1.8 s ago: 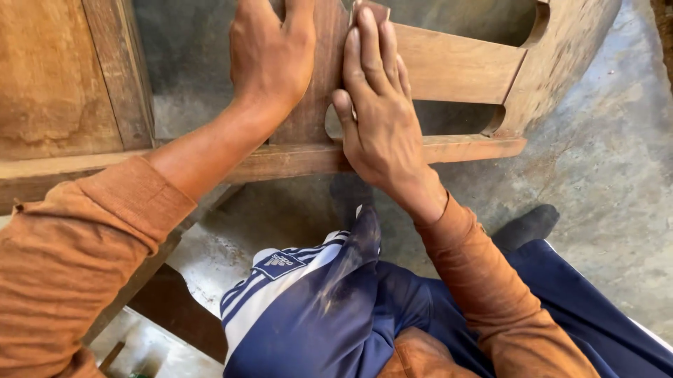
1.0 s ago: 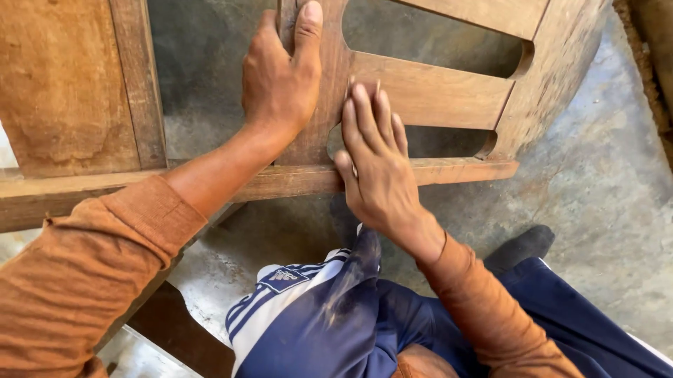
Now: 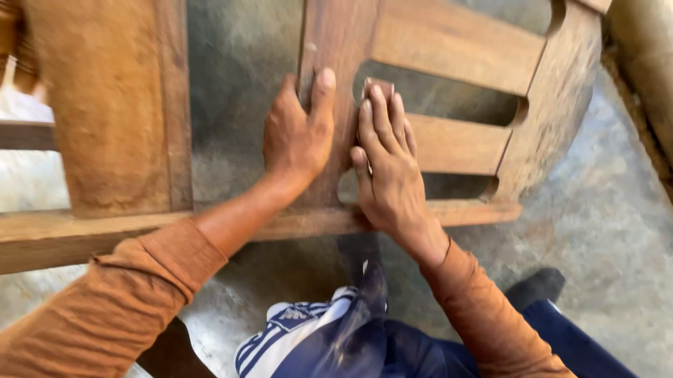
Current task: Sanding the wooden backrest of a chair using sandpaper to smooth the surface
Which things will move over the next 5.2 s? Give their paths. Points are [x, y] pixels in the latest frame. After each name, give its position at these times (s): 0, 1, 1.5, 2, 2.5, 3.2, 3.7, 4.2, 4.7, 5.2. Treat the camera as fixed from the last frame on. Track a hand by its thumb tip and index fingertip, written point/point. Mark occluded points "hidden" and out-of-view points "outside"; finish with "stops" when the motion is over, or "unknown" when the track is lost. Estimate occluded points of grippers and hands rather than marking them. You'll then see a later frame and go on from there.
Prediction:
folded reddish-brown sandpaper: [377, 91] [425, 134] [478, 137] [534, 137] [585, 136] [646, 154] [554, 166] [552, 152] [594, 76] [580, 93]
left hand: [328, 75]/[321, 94] [338, 79]/[329, 80] [347, 92]/[333, 81] [441, 177]/[452, 107] [506, 228]/[509, 171] [564, 153]/[582, 92] [454, 112]/[422, 117] [445, 99]/[413, 124] [468, 150]/[472, 106] [414, 160]/[400, 110]
right hand: [353, 158]/[364, 109] [419, 185]/[430, 143] [448, 177]/[468, 147] unknown

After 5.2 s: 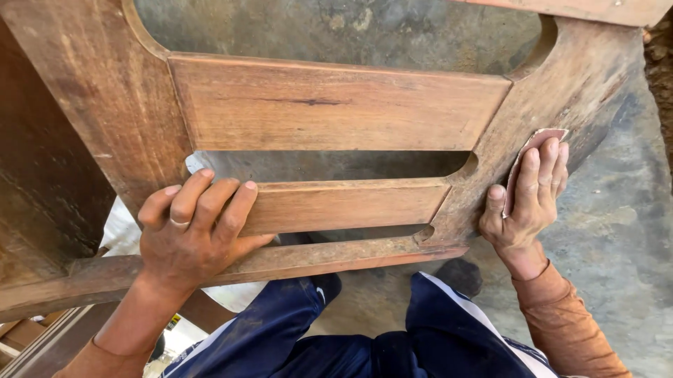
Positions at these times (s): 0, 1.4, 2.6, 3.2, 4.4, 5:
folded reddish-brown sandpaper: [534, 155] [291, 213] [398, 191] [396, 232] [490, 167] [524, 117]
left hand: [282, 227]/[252, 182] [270, 230]/[176, 194] [264, 225]/[179, 196] [263, 236]/[184, 201] [192, 182]/[143, 173] [197, 199]/[105, 196]
right hand: [495, 185]/[530, 151] [312, 230]/[253, 193] [404, 221]/[384, 181] [409, 248]/[386, 226] [475, 166]/[507, 121] [484, 159]/[528, 108]

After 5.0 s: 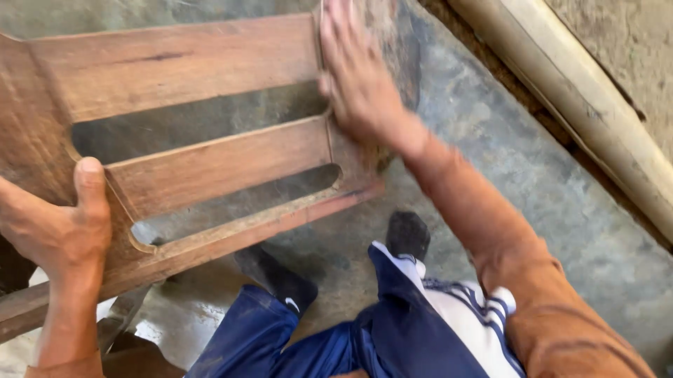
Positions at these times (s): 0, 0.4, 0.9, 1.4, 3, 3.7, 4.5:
folded reddish-brown sandpaper: [327, 21] [361, 32] [358, 98] [395, 68] [378, 153] [363, 162] [347, 171]
left hand: [89, 165]/outside [94, 166]/outside [90, 162]/[15, 162] [100, 165]/[75, 138] [107, 166]/[94, 181] [354, 220]/[372, 193] [263, 209]/[230, 219]
right hand: [323, 67]/[326, 14] [344, 63]/[347, 21] [356, 123]/[360, 78] [382, 89]/[401, 50] [358, 149]/[368, 137] [380, 130]/[378, 138] [345, 173]/[338, 162]

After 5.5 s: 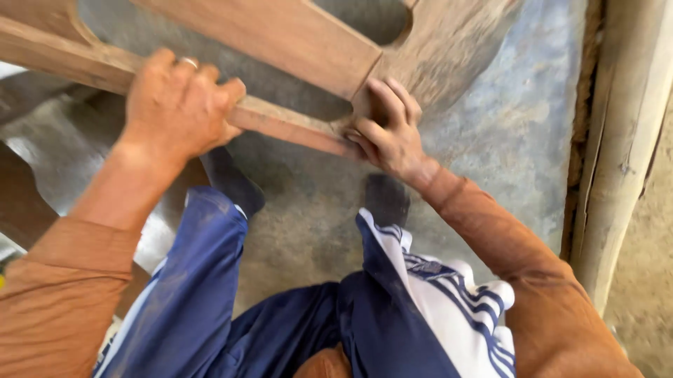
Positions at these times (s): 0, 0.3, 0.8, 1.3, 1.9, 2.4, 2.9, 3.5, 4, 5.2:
folded reddish-brown sandpaper: [357, 133] [351, 135] [375, 146] [354, 135] [357, 151] [356, 149] [353, 151] [332, 144] [350, 146] [337, 126]
left hand: [233, 97]/[209, 98] [224, 107]/[222, 100] [228, 98]/[216, 96] [211, 92]/[213, 96] [216, 89]/[214, 94] unknown
right hand: [346, 130]/[358, 123] [339, 131]/[349, 123] [368, 140]/[381, 139] [350, 128]/[357, 131] [344, 139]/[353, 135] [351, 148]/[358, 139] [348, 149]/[355, 143] [326, 143]/[328, 140] [340, 141]/[343, 140] [336, 127]/[347, 120]

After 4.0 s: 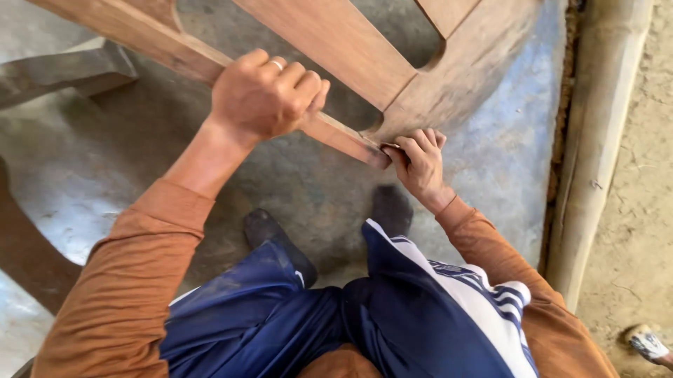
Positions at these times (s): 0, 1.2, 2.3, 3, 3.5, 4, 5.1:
folded reddish-brown sandpaper: [394, 151] [377, 135] [451, 76] [486, 51] [404, 115] hidden hidden
left hand: [316, 68]/[291, 94] [322, 68]/[299, 87] [323, 63]/[301, 82] [325, 59]/[304, 77] [329, 64]/[310, 73] [352, 137]/[320, 87] [358, 124]/[339, 112]
right hand: [384, 147]/[389, 146] [376, 136]/[388, 130] [443, 76]/[463, 77] [479, 53]/[515, 25] [400, 115]/[432, 76] [479, 73]/[476, 78] unknown

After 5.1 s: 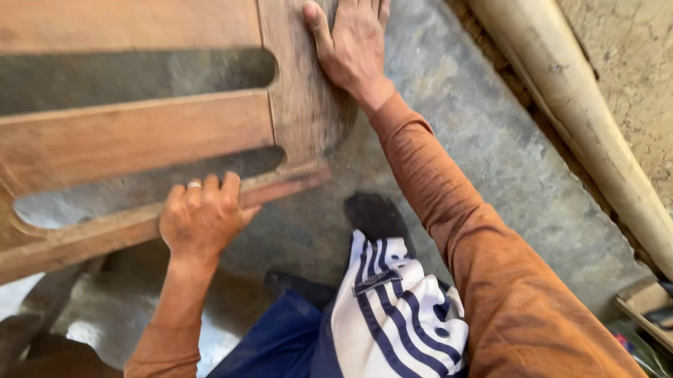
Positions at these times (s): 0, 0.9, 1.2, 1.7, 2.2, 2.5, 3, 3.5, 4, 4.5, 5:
left hand: [253, 179]/[219, 191] [250, 184]/[217, 183] [252, 186]/[222, 182] [250, 184]/[219, 182] [250, 182]/[215, 180] [253, 185]/[216, 180] [249, 186]/[217, 183] [251, 183]/[215, 182] [248, 184]/[215, 187] [248, 185]/[217, 181] [265, 178]/[250, 160]

